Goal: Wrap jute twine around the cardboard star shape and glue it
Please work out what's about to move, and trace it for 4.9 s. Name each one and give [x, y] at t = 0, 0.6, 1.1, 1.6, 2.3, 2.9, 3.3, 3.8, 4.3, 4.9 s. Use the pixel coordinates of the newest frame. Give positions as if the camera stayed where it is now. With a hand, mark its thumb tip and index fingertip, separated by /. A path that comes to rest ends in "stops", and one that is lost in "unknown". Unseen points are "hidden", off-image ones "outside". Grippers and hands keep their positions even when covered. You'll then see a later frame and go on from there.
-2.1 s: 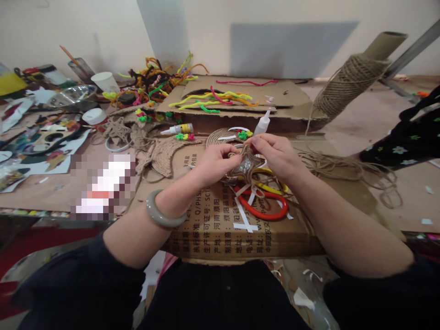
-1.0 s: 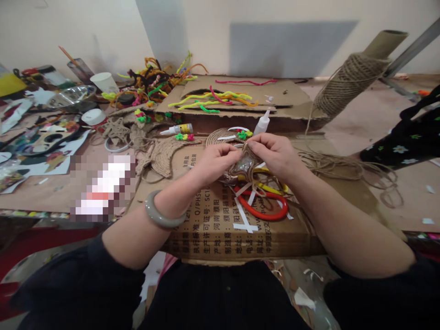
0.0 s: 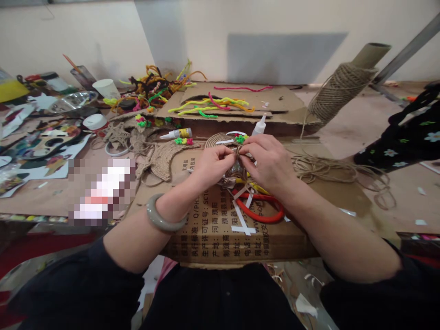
twine-wrapped star: [236, 169] [236, 167] [236, 164] [237, 164] [236, 162] [238, 163] [239, 166] [245, 162] [243, 165] [246, 161]
loose jute twine: [252, 182] [250, 177] [251, 176] [252, 176] [253, 175] [256, 177] [258, 179] [262, 178] stops
right hand: [242, 153]/[239, 156] [242, 152]/[240, 151] [241, 149]/[238, 156] [241, 149]/[237, 156] [241, 149]/[236, 156] [242, 149]/[241, 157] [239, 152]/[240, 158] [244, 149]/[245, 152] [242, 152]/[244, 156] [246, 148]/[246, 151]

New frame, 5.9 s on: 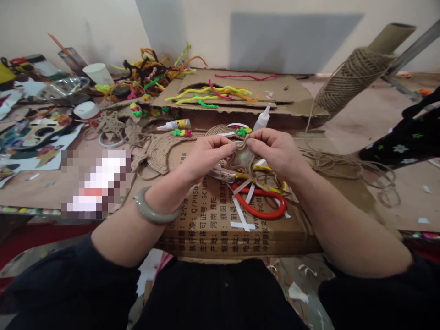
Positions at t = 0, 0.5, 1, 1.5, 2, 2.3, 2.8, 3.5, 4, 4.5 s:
twine-wrapped star: [245, 156] [244, 158] [245, 153] [237, 150] [235, 148] [231, 147] [228, 150] [228, 144] stops
white glue bottle with yellow label: [262, 120] [262, 120] [262, 120] [262, 120] [262, 120] [261, 122] [272, 116] [292, 111] [280, 114] [278, 116]
loose jute twine: [265, 173] [263, 174] [265, 172] [267, 172] [281, 171] [285, 165] stops
left hand: [241, 147]/[235, 152] [242, 147]/[237, 153] [243, 148]/[238, 152] [239, 141]/[234, 142] [238, 142]/[232, 141] [238, 140]/[232, 139] [237, 143]/[232, 144] [233, 137]/[227, 137] [233, 141]/[231, 129] [229, 143]/[232, 134]
right hand: [245, 142]/[246, 146] [243, 146]/[247, 150] [244, 141]/[247, 143] [240, 143]/[246, 145] [258, 123]/[262, 131] [266, 127]/[268, 118] [262, 128]/[266, 119] [286, 126]/[298, 100] [283, 114]/[287, 110] [281, 117]/[284, 112]

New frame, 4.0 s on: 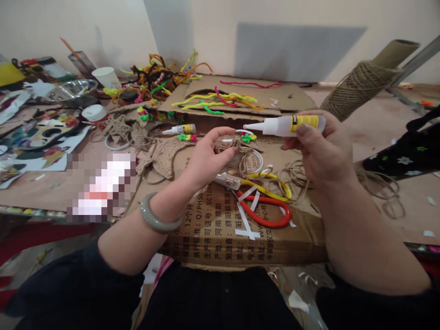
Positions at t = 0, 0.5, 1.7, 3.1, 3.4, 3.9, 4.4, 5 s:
twine-wrapped star: [232, 151] [233, 153] [237, 158] [237, 156] [237, 156] [238, 157] stops
white glue bottle with yellow label: [289, 126] [286, 127] [283, 139] [281, 137] [285, 136] [286, 137] [286, 138] [286, 141]
left hand: [240, 149]/[237, 136] [236, 150]/[239, 142] [237, 154]/[242, 151] [234, 155]/[239, 139] [236, 154]/[240, 140] [238, 157]/[243, 141] stops
right hand: [291, 126]/[294, 121] [290, 129]/[292, 124] [272, 151]/[286, 132] [270, 149]/[282, 128] [272, 146]/[285, 128] [272, 148]/[285, 131] [274, 146]/[286, 135] [272, 145]/[287, 141]

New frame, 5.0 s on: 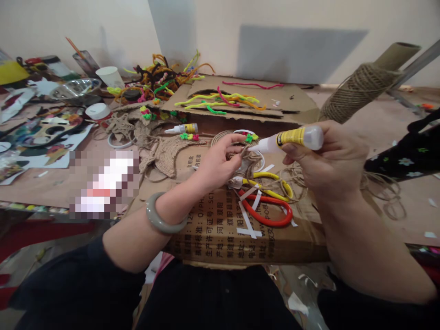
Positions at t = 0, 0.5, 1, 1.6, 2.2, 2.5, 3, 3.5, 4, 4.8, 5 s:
white glue bottle with yellow label: [289, 140] [291, 133] [291, 135] [292, 138] [287, 133] [288, 134] [289, 138] [290, 134] [299, 127] [316, 110] [337, 102]
left hand: [243, 156]/[247, 142] [241, 155]/[246, 140] [240, 156]/[246, 141] [243, 160]/[249, 143] [242, 157]/[247, 141] [243, 157]/[248, 142] [242, 158]/[248, 142] [244, 157]/[247, 142] [239, 154]/[244, 141] [239, 151]/[239, 139] [237, 151]/[238, 138]
right hand: [275, 144]/[290, 140] [277, 144]/[293, 130] [277, 142]/[292, 134] [278, 141]/[293, 137] [277, 140]/[288, 129] [276, 141]/[290, 129] [276, 143]/[292, 136] [281, 138]/[294, 130] [295, 128]/[307, 114] [327, 108]/[323, 109] [332, 109]/[342, 102]

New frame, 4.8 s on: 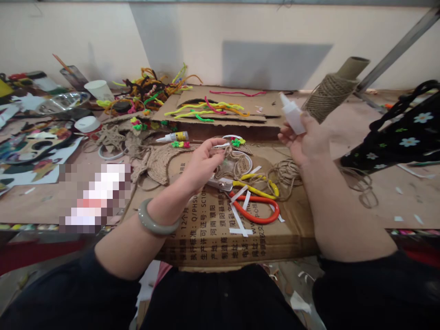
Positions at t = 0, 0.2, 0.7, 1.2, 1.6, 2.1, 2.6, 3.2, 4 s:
twine-wrapped star: [225, 161] [225, 161] [225, 162] [225, 162] [225, 162] [227, 162] [238, 177] [249, 189] [229, 168]
white glue bottle with yellow label: [292, 115] [308, 108] [284, 121] [255, 142] [253, 147] stops
left hand: [226, 156]/[226, 144] [225, 156]/[225, 144] [224, 156]/[224, 144] [224, 156]/[225, 144] [224, 157]/[225, 145] [226, 157]/[226, 145] [237, 171]/[242, 159] [249, 189]/[261, 176] [228, 161]/[232, 148]
right hand: [301, 114]/[298, 114] [305, 114]/[313, 108] [276, 130]/[285, 120] [259, 149]/[256, 139] [260, 151]/[254, 143] [259, 152]/[253, 138] [260, 150]/[253, 143] [260, 153]/[252, 147] [259, 151]/[248, 140]

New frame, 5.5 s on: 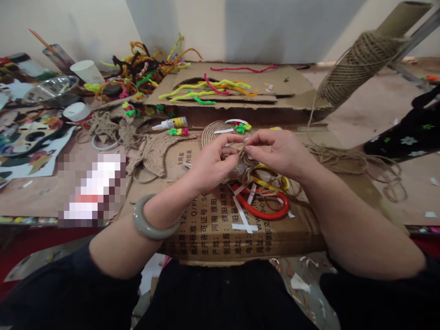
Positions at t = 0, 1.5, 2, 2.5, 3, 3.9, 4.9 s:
twine-wrapped star: [241, 163] [236, 161] [241, 160] [240, 162] [238, 164] [236, 164] [238, 154]
left hand: [241, 159]/[246, 143] [241, 158]/[242, 144] [245, 152]/[240, 151] [244, 156]/[239, 155] [247, 158]/[239, 157] [241, 156]/[236, 157] [238, 146]/[233, 145]
right hand: [246, 149]/[243, 153] [243, 151]/[240, 155] [247, 144]/[245, 149] [245, 147]/[244, 151] [243, 148]/[242, 152] [239, 148]/[237, 151] [248, 140]/[247, 142]

